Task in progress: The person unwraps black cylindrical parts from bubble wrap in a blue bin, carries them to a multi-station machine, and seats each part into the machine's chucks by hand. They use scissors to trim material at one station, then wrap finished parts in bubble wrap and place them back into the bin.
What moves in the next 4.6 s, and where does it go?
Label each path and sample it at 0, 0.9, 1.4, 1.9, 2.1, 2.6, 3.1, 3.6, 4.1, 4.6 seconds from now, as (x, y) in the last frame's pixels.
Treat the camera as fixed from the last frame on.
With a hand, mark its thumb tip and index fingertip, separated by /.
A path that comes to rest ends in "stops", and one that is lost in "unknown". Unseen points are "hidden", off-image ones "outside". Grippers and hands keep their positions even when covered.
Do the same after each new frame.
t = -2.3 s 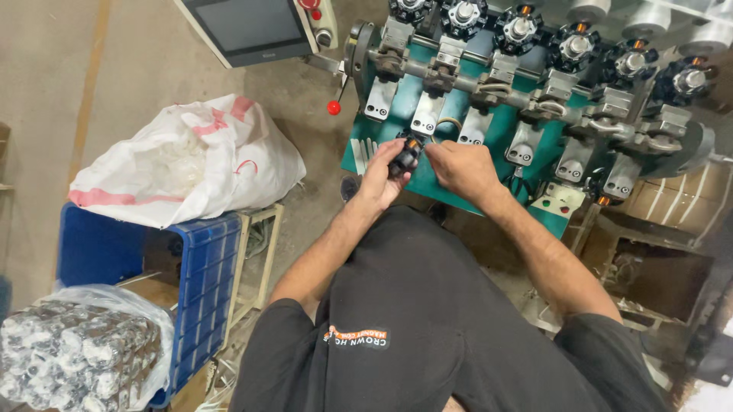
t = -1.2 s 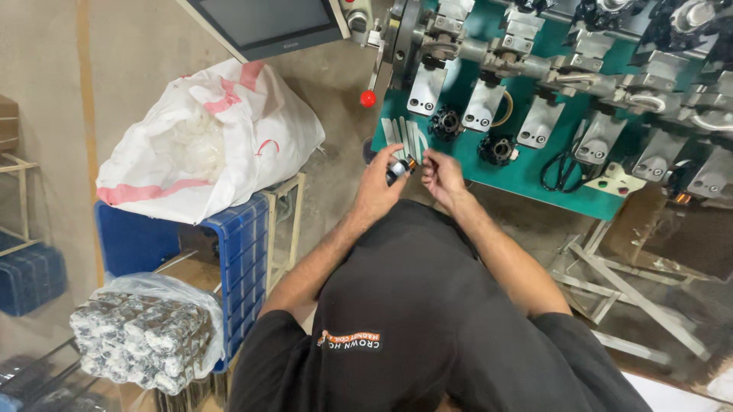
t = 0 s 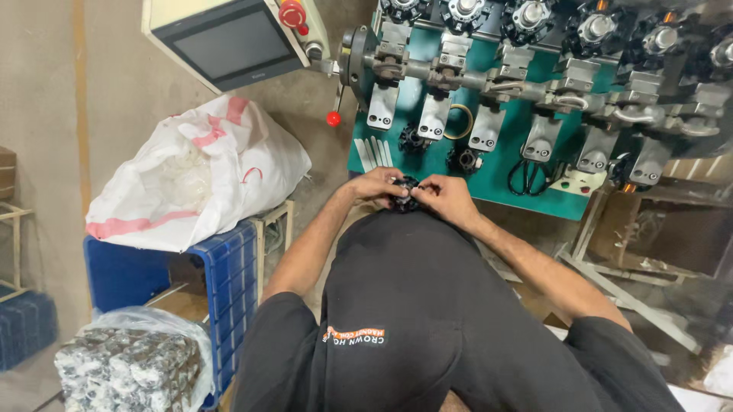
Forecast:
black stator with copper coil: (403, 195) (475, 210) outside outside outside outside outside hidden hidden hidden
black stator with copper coil: (413, 140) (459, 214) (603, 407) outside outside outside outside hidden hidden hidden
black stator with copper coil: (625, 179) (625, 179) (625, 179) (625, 179) (625, 179) (628, 179) (606, 175) (495, 177) (442, 166) (420, 156)
left hand: (412, 192)/(416, 182) (446, 199)/(445, 199) (512, 184)/(509, 186) (575, 169)/(568, 147) (611, 131)/(597, 135) (636, 122)/(626, 120) (625, 125)/(607, 134) (498, 184)/(500, 162) (431, 141)/(447, 150) (410, 131)/(431, 142)
right hand: (414, 191)/(418, 188) (466, 191)/(455, 191) outside (622, 270)/(619, 261) (653, 181)/(633, 174) (700, 165)/(654, 158) (656, 152)/(618, 157) (505, 161)/(500, 175) (471, 161)/(468, 153) (453, 161)/(445, 152)

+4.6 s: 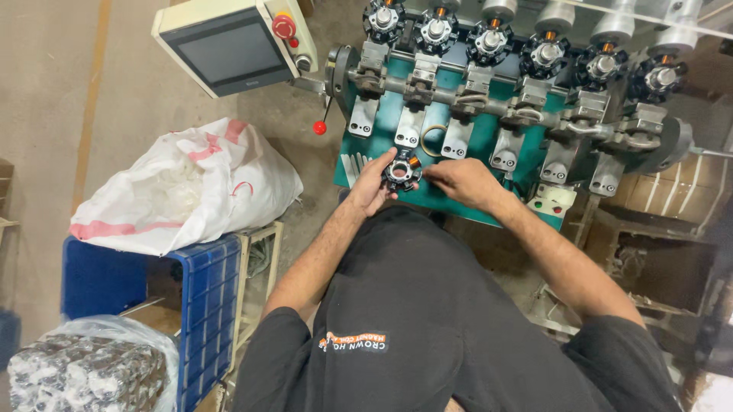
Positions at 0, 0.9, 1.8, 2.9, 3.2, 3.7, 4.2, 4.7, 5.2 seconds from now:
black stator with copper coil: (401, 172) (334, 186) (387, 172) (443, 171) (440, 178) (528, 279) outside hidden hidden
black stator with copper coil: (445, 180) (445, 180) hidden (450, 180) (446, 185) (510, 281) outside hidden hidden
left hand: (392, 150)/(413, 162) (338, 179)/(339, 177) (386, 171)/(397, 157) (461, 168)/(463, 150) (456, 175)/(451, 161) (464, 179)/(469, 150) (446, 154)/(442, 132) (362, 191)/(347, 179) (287, 292)/(279, 294)
right hand: (433, 179)/(425, 170) (371, 192)/(370, 193) (415, 163)/(416, 164) (453, 171)/(456, 172) (461, 163)/(452, 181) (536, 278)/(526, 268) outside (542, 228)/(536, 229) (364, 192)/(363, 196)

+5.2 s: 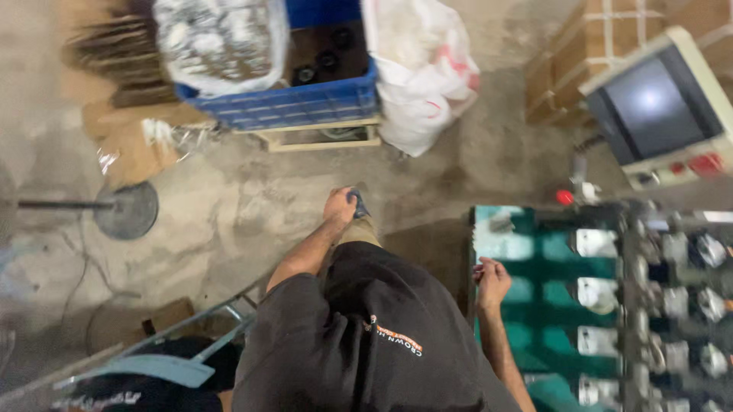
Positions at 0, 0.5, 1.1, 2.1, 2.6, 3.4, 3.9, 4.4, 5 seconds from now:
black part in plastic wrap: hidden outside outside (253, 18) outside (323, 53) hidden hidden hidden
black part in plastic wrap: hidden (205, 4) (205, 4) (205, 4) (205, 4) (205, 4) outside (282, 5) (307, 37)
bunch of empty clear plastic wrappers: hidden hidden hidden hidden (296, 22) (350, 78) (353, 86) (322, 48) (338, 78)
left hand: (358, 191)/(350, 182) (252, 35)/(241, 35) (244, 22)/(236, 20) (255, 25)/(249, 26) outside (247, 15)/(227, 7) (221, 4)/(212, 2) (277, 2)/(273, 5) (309, 20)/(303, 24)
right hand: (488, 253)/(481, 251) (385, 131)/(382, 135) (307, 48)/(296, 54) (286, 27)/(297, 31) outside (321, 56)/(324, 63) (313, 82)/(311, 83) (303, 11)/(298, 17) (322, 55)/(317, 61)

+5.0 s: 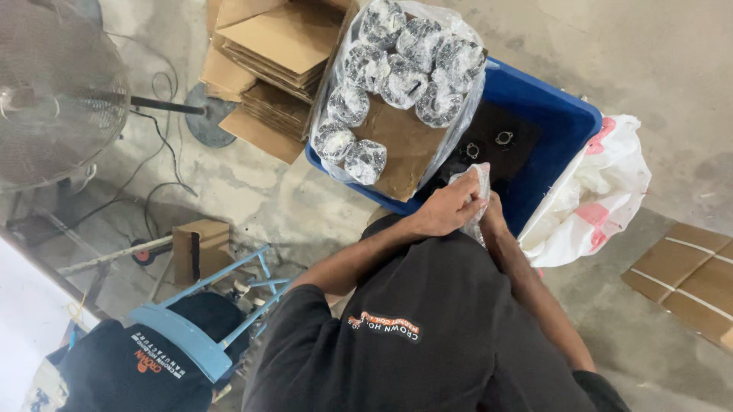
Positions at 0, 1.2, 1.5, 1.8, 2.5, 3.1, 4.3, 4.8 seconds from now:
black part in plastic wrap: (365, 161) (366, 157) (381, 159) (460, 206) hidden hidden hidden hidden
black part in plastic wrap: (402, 84) (402, 84) (402, 84) (402, 84) (418, 105) (482, 172) (468, 193) hidden
bunch of empty clear plastic wrappers: (473, 223) (420, 188) (427, 186) (484, 222) (515, 195) (476, 223) (484, 230) (720, 198)
left hand: (482, 204)/(474, 198) (362, 162)/(347, 159) (366, 168)/(365, 170) (402, 171)/(399, 169) (420, 82)/(408, 81) (476, 181)/(465, 180) (443, 190)/(434, 193) (442, 109)/(430, 108)
right hand: (474, 188)/(464, 187) (386, 152)/(392, 144) (405, 143)/(404, 144) (467, 191)/(472, 191) (514, 166)/(518, 163) (488, 189)/(471, 185) (493, 204)/(492, 207) (719, 216)/(710, 230)

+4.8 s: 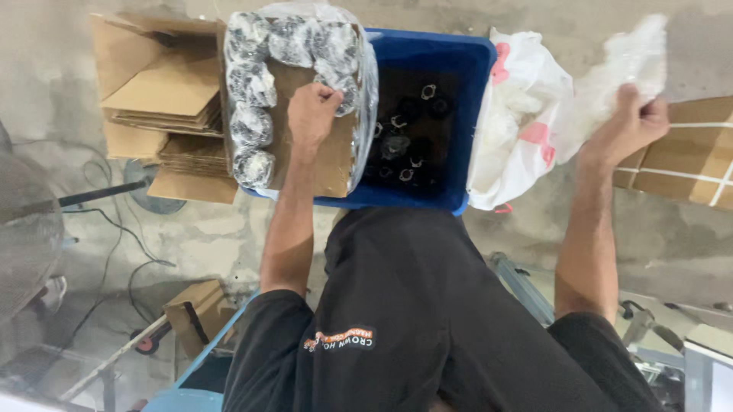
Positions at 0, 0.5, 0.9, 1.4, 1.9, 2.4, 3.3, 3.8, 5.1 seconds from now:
black part in plastic wrap: (337, 92) (346, 104) (405, 113) (416, 171) hidden hidden hidden hidden hidden
black part in plastic wrap: (251, 84) (251, 84) (251, 84) (251, 84) (241, 75) (350, 122) (409, 169) hidden hidden
bunch of empty clear plastic wrappers: (619, 74) (524, 117) hidden hidden hidden hidden hidden hidden hidden
bunch of empty clear plastic wrappers: hidden hidden hidden hidden (432, 161) (400, 158) (437, 187) (419, 169) (431, 176)
left hand: (342, 93)/(332, 96) (322, 106)/(316, 113) (381, 118)/(380, 124) (406, 183)/(402, 181) (268, 86)/(258, 82) (340, 123)/(333, 125) (300, 136)/(297, 141) (248, 122)/(247, 127) (259, 171)/(250, 168)
right hand: (624, 91)/(622, 107) (573, 109)/(569, 107) (431, 140)/(417, 123) (428, 152)/(427, 156) (416, 139)/(420, 126) (386, 117)/(373, 120) (422, 167)/(425, 161) (410, 143)/(398, 126) (414, 156)/(418, 151)

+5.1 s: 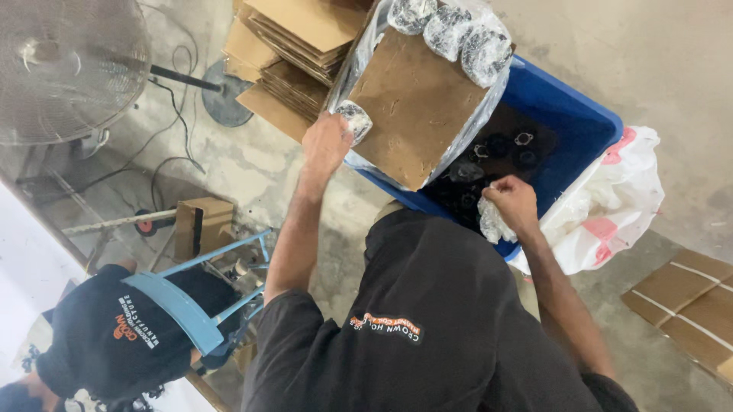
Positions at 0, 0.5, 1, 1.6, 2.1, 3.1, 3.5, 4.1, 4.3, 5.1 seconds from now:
black part in plastic wrap: (350, 121) (429, 135) (475, 189) hidden hidden hidden hidden hidden hidden hidden
black part in plastic wrap: (484, 54) (484, 54) (484, 54) (497, 50) (512, 163) hidden hidden hidden hidden hidden
black part in plastic wrap: (448, 30) (448, 30) (448, 30) (448, 30) (448, 30) (502, 83) (488, 171) hidden hidden hidden
black part in plastic wrap: (411, 13) (411, 13) (411, 13) (411, 13) (411, 13) (411, 13) (411, 13) (418, 6) (416, 11) (484, 178)
bunch of empty clear plastic wrappers: (495, 217) (468, 205) (493, 223) (502, 211) (505, 198) (492, 181) (476, 207) (488, 215) (489, 215) (464, 215)
left hand: (349, 133)/(343, 126) (407, 126)/(405, 123) (448, 148)/(442, 148) (504, 46)/(490, 51) (494, 168)/(484, 171) (489, 68)/(477, 69) (493, 167)/(486, 162) outside outside (483, 165)/(478, 168)
right hand: (489, 191)/(495, 189) (465, 163)/(449, 150) (495, 194)/(498, 192) (517, 182)/(516, 169) (527, 159)/(519, 154) (505, 149)/(504, 119) (490, 165)/(483, 161) (496, 196)/(500, 201) (497, 195)/(494, 189) (482, 164)/(471, 175)

